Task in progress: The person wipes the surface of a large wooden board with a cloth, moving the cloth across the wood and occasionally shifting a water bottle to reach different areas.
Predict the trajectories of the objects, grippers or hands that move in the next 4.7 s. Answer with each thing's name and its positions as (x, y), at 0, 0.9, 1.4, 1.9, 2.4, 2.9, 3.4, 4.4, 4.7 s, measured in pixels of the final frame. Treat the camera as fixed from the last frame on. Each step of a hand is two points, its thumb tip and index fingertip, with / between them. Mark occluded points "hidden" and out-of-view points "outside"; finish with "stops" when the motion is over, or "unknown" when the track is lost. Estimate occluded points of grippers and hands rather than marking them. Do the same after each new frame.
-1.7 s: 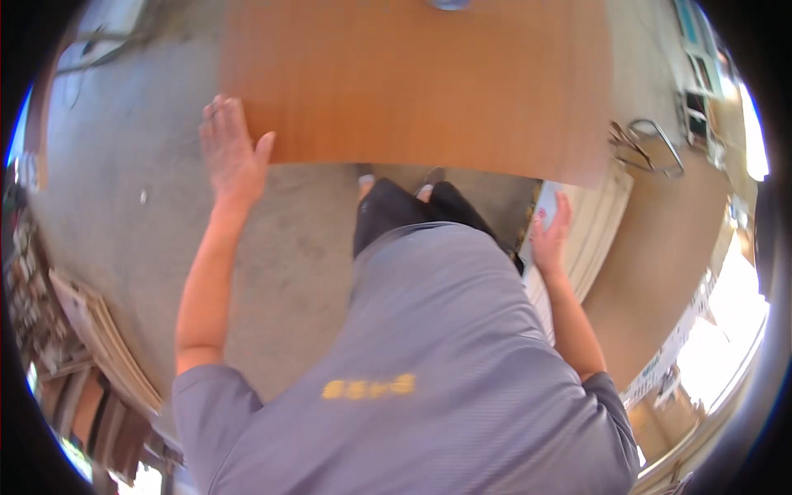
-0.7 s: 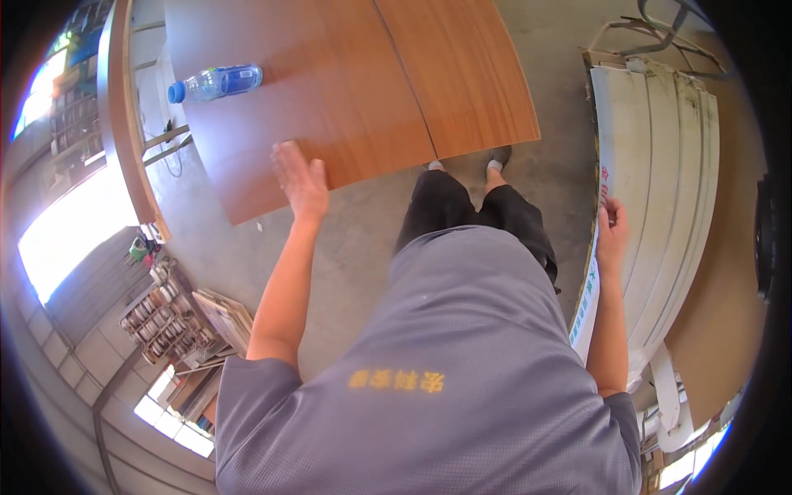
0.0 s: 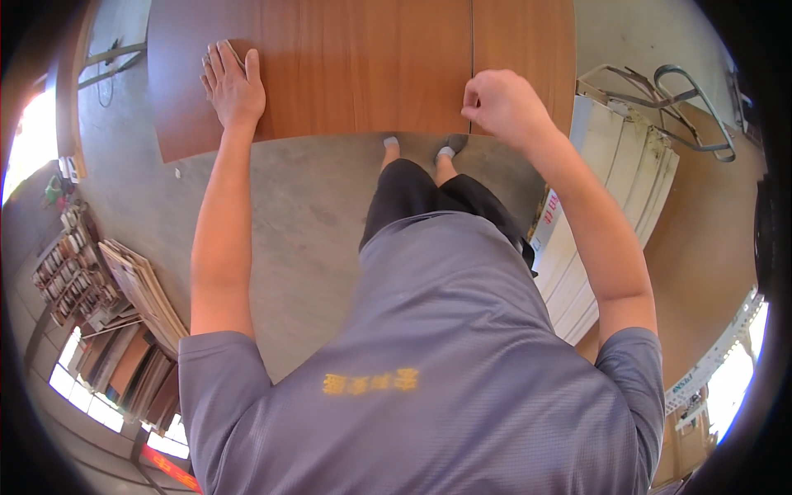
beige wiping cloth: (233, 64) (238, 64) (232, 67) (226, 73) (229, 69) (461, 67) (474, 41) (374, 68) (378, 66)
left hand: (255, 53)/(222, 42) (262, 49)/(226, 39) (263, 46)/(227, 38) (257, 58)/(224, 46) (248, 62)/(220, 47) (498, 131)/(512, 73) (484, 51)/(480, 3) (380, 72)/(364, 24) (383, 69)/(367, 22)
right hand: (472, 110)/(476, 110) (459, 90)/(462, 87) (392, 45)/outside (480, 19)/outside outside (525, 278)/(538, 260) (567, 182)/(582, 162) (558, 76)/(548, 60) (562, 70)/(550, 58)

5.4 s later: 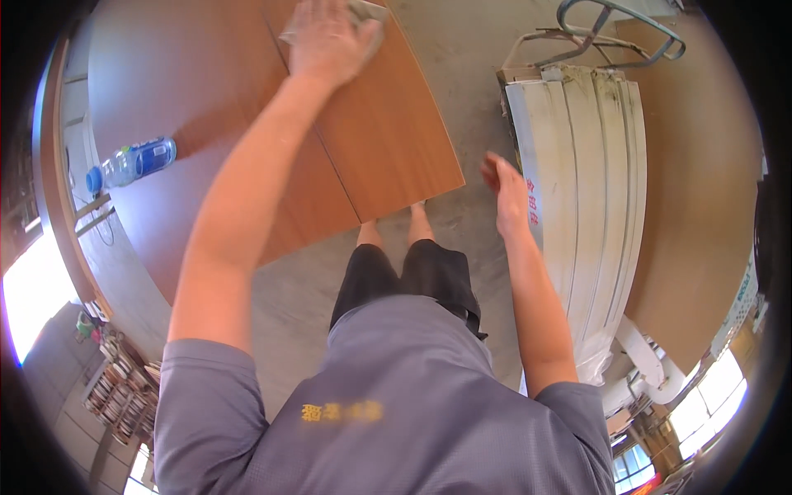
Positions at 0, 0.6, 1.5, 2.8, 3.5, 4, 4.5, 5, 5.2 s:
beige wiping cloth: (337, 21) (446, 113) (396, 40) (231, 209) (387, 69) (326, 166) (232, 70) outside (316, 76)
left hand: (370, 21)/outside (471, 140)/(464, 75) (433, 59)/(415, 18) (267, 191)/(226, 168) (259, 150)/(212, 145) (231, 240)/(210, 240) (229, 221)/(211, 220) (408, 109)/(368, 87) (328, 93)/(280, 91)
right hand: (500, 160)/(488, 155) (502, 259)/(496, 260) (514, 248)/(512, 245) (544, 200)/(536, 197) (349, 119)/(328, 72) (311, 169)/(276, 166) (246, 105)/(218, 96) outside (334, 112)/(287, 123)

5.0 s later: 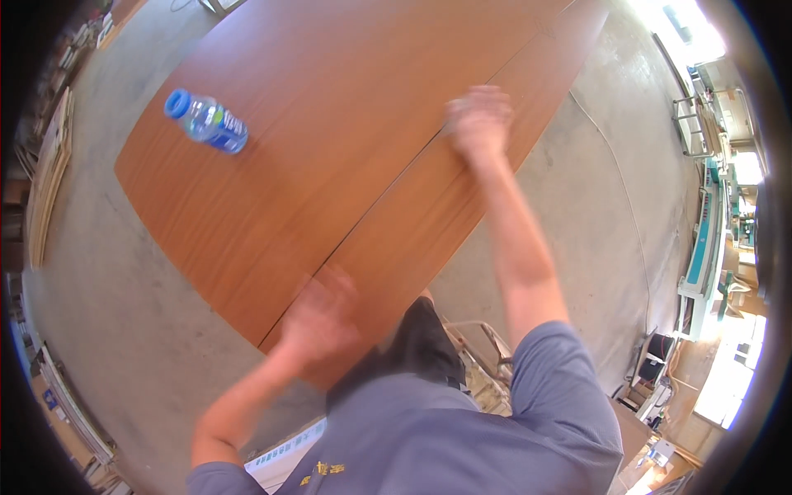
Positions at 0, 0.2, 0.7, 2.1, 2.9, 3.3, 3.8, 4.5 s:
beige wiping cloth: (470, 119) (330, 251) (381, 193) (479, 88) (454, 66) (237, 220) (412, 180) (405, 247)
plastic water bottle with blue label: (209, 123) (209, 123) (209, 123) (209, 123) (193, 128) (139, 278) (306, 405) (376, 459)
left hand: (345, 320)/(345, 284) (318, 287)/(303, 242) (289, 239)/(271, 205) unknown
right hand: (453, 114)/(466, 113) (308, 290)/(283, 255) (400, 181)/(396, 158) (473, 80)/(474, 53) (438, 59)/(446, 34) (234, 244)/(215, 202) (416, 192)/(386, 149) (421, 241)/(383, 240)

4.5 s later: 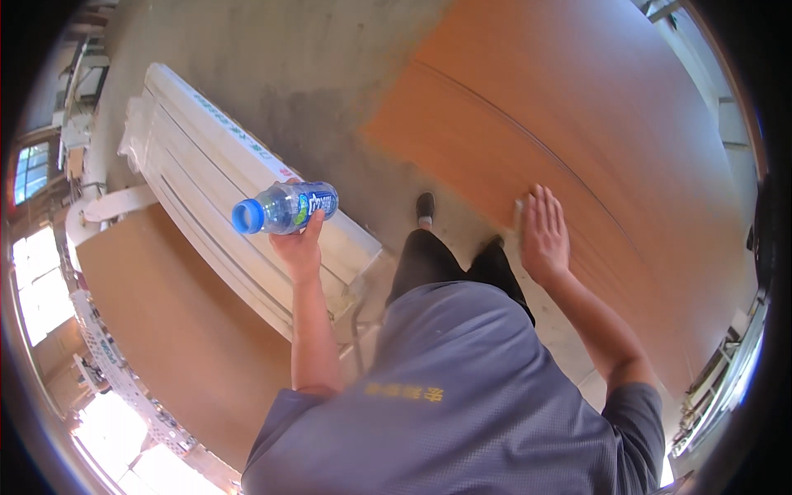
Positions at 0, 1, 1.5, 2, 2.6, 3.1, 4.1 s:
beige wiping cloth: (527, 217) (502, 145) (564, 150) (451, 221) (454, 137) (408, 109) (478, 28)
plastic water bottle with blue label: (288, 208) (476, 186) (556, 206) (427, 203) (329, 205) (317, 193) (288, 209)
left hand: (320, 209)/(279, 185) (454, 206)/(449, 157) (525, 206)/(524, 159) (476, 222)/(461, 189) (359, 218)/(330, 186) (345, 209)/(316, 177) (320, 221)/(283, 192)
right hand: (531, 231)/(535, 195) (517, 114)/(490, 139) (560, 136)/(550, 147) (441, 229)/(448, 211) (449, 147)/(466, 102) (398, 135)/(419, 87) (439, 65)/(456, 29)

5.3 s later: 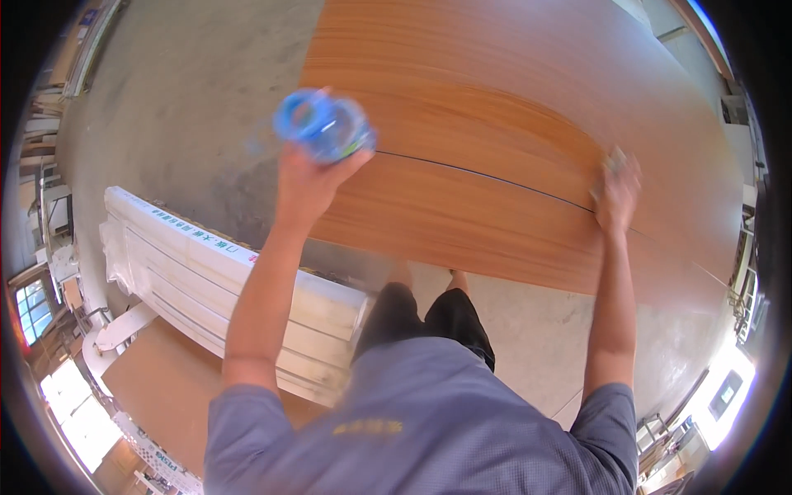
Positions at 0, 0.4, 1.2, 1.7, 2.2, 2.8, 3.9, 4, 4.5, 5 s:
beige wiping cloth: (611, 171) (599, 239) (335, 223) (516, 250) (317, 215) (413, 219) (589, 206) (652, 235) (637, 232) (581, 218)
plastic water bottle with blue label: (328, 127) (507, 79) (503, 92) stops
left hand: (370, 151)/(333, 99) (515, 119)/(502, 59) (259, 222)/(220, 206) (291, 210)/(288, 198) (228, 234)/(218, 208) (335, 159)/(311, 128) (388, 195)/(359, 166) (380, 189)/(346, 161) unknown
right hand: (606, 165)/(624, 154) (588, 238)/(619, 221) (343, 241)/(327, 198) (517, 271)/(513, 225) (324, 230)/(308, 196) (375, 246)/(392, 190) (562, 216)/(588, 180) (632, 220)/(647, 206) (630, 218)/(653, 211) (562, 219)/(594, 190)

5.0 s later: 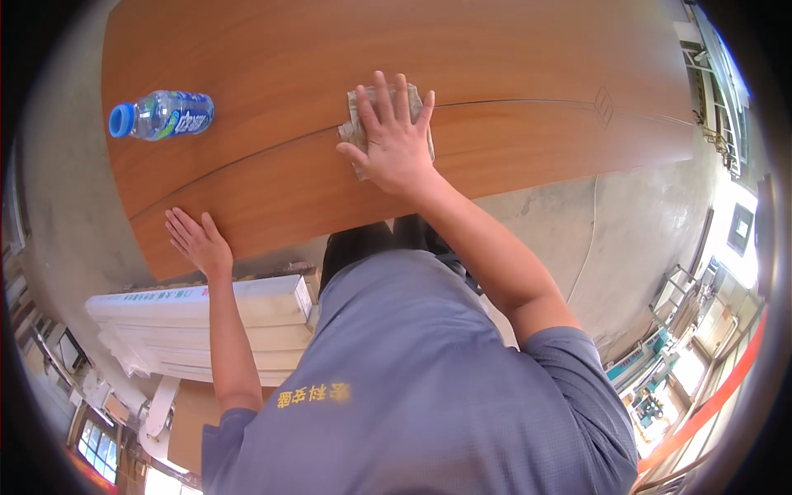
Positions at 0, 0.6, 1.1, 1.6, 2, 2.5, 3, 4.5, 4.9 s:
beige wiping cloth: (381, 127) (458, 143) (514, 155) (610, 134) (606, 126) (583, 153) (319, 208) (424, 152) (430, 145)
right hand: (357, 142)/(379, 89) (444, 164)/(464, 115) (499, 179)/(512, 135) (606, 124)/(623, 112) (602, 119)/(618, 107) (574, 166)/(593, 134) (319, 248)/(294, 208) (396, 165)/(414, 115) (422, 168)/(425, 123)

